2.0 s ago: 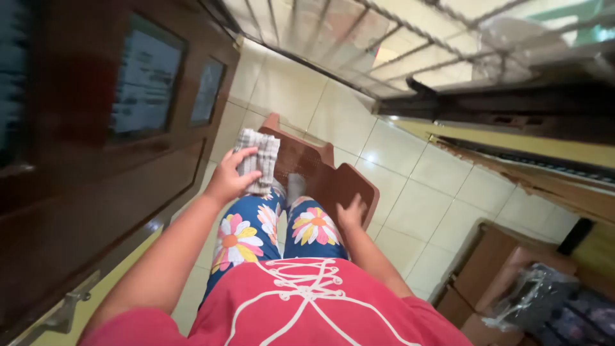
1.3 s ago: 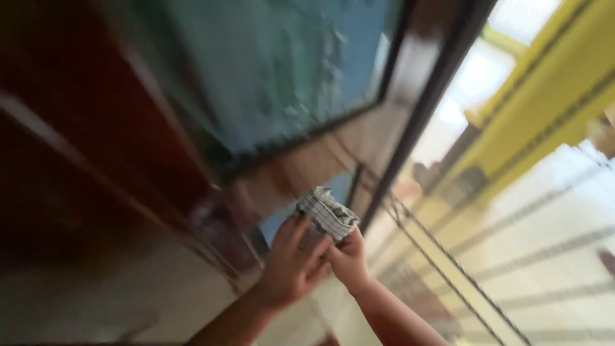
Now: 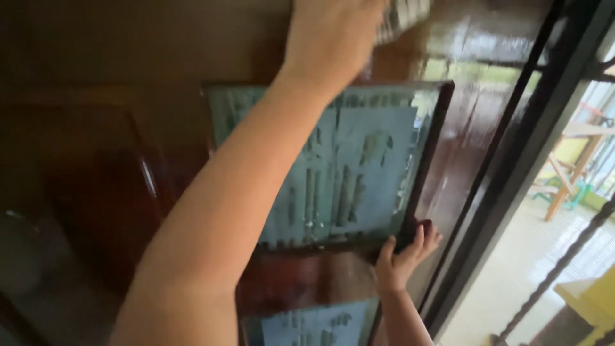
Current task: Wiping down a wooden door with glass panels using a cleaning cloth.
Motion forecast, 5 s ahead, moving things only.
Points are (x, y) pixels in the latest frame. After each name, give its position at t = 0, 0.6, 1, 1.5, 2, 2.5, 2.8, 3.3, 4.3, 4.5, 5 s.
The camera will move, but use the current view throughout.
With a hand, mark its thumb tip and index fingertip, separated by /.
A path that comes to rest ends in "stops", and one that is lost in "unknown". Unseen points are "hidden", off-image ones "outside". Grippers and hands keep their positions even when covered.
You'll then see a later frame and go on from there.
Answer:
checked cleaning cloth: (394, 19) (255, 129) (310, 222) (385, 237) (411, 168) (156, 209) outside outside outside outside outside
left hand: (376, 16)/(384, 6) (265, 156)/(268, 136) (302, 234)/(313, 224) (385, 259)/(392, 240) (410, 191)/(421, 172) (149, 231)/(154, 221) outside (15, 264)/outside outside (51, 123)/(21, 90) outside
right hand: (392, 240)/(421, 226) (399, 249)/(426, 227) (402, 252)/(426, 228) (402, 248)/(430, 229) (407, 252)/(429, 231) (387, 251)/(404, 232) (379, 252)/(397, 232) (265, 279)/(273, 256) (140, 262)/(143, 238) (148, 255)/(150, 232) (162, 250)/(172, 222)

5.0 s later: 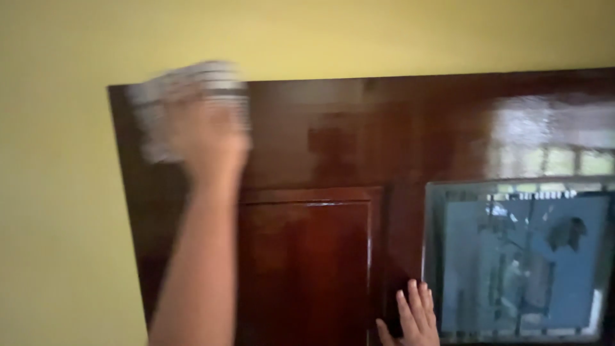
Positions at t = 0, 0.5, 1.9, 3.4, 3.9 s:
checked cleaning cloth: (190, 110) (209, 116) (197, 143) (422, 168) (226, 115)
left hand: (230, 110)/(197, 83) (244, 125)/(222, 85) (222, 151)/(197, 116) (440, 200)/(454, 163) (259, 94)/(219, 76)
right hand: (382, 322)/(401, 291) (385, 318)/(403, 291) (397, 323)/(410, 294) (405, 326)/(415, 300) (398, 324)/(411, 296)

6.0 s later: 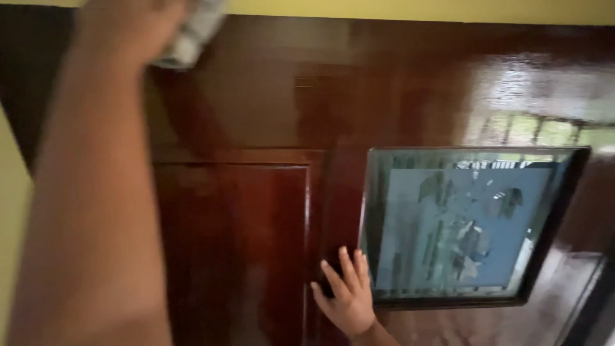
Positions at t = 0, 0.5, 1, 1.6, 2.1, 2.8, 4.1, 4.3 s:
checked cleaning cloth: (190, 31) (426, 43) (478, 26) (552, 26) outside outside outside outside
left hand: outside (464, 27)/(447, 8) outside/(391, 1) (362, 36)/(352, 45) (372, 17)/(362, 27) (359, 12)/(347, 31) (391, 4)/(378, 17) (386, 2)/(378, 13)
right hand: (316, 284)/(325, 261) (329, 284)/(338, 261) (414, 49)/(428, 10) (566, 33)/(574, 13) outside outside (588, 4)/outside outside

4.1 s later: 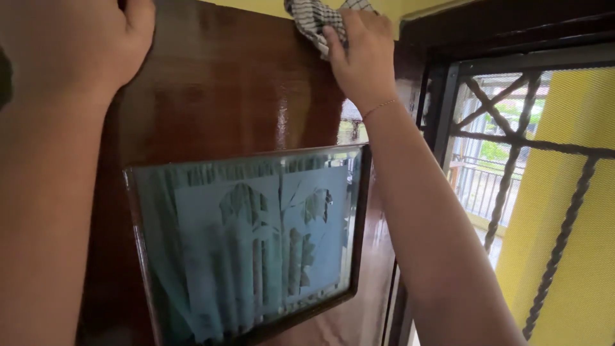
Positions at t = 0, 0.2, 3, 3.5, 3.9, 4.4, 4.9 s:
checked cleaning cloth: (325, 23) (373, 29) (340, 86) (320, 131) (342, 95) (377, 190) (380, 160)
left hand: outside/(106, 10) outside/(99, 3) (62, 9)/(60, 44) (317, 169)/(343, 144) (324, 85)/(338, 51) (381, 208)/(400, 177) unknown
right hand: (335, 29)/(344, 14) (373, 46)/(382, 31) (314, 105)/(335, 71) (309, 176)/(308, 143) (355, 250)/(364, 204) (383, 282)/(378, 243) (376, 290)/(375, 246)

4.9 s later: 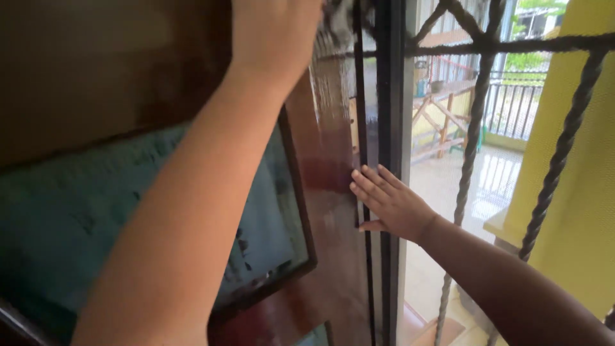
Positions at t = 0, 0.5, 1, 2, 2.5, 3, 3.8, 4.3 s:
checked cleaning cloth: (333, 85) (330, 44) outside (334, 7) (354, 54) (360, 147) (360, 123) (353, 88)
right hand: (360, 227)/(354, 183) (365, 226)/(359, 185) (368, 228)/(357, 192) (367, 236)/(345, 210) (364, 236)/(340, 209) (365, 235)/(342, 211) (362, 232)/(337, 209) (370, 236)/(344, 210)

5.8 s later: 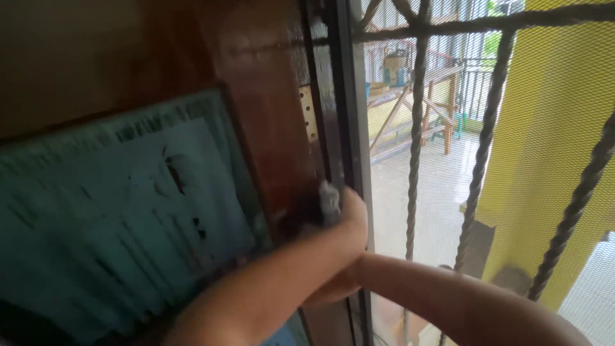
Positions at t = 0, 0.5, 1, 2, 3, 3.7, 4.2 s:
checked cleaning cloth: (331, 202) (313, 155) (336, 214) (253, 58) outside (240, 13) (304, 176)
left hand: (344, 219)/(344, 210) (337, 159)/(333, 151) (347, 234)/(347, 234) (269, 78)/(279, 65) (230, 2)/outside (256, 36)/(280, 17) (304, 190)/(319, 169)
right hand: (291, 326)/(273, 318) outside outside (333, 261)/(307, 222) (340, 248)/(319, 229) (338, 246)/(315, 226) (335, 241)/(313, 222)

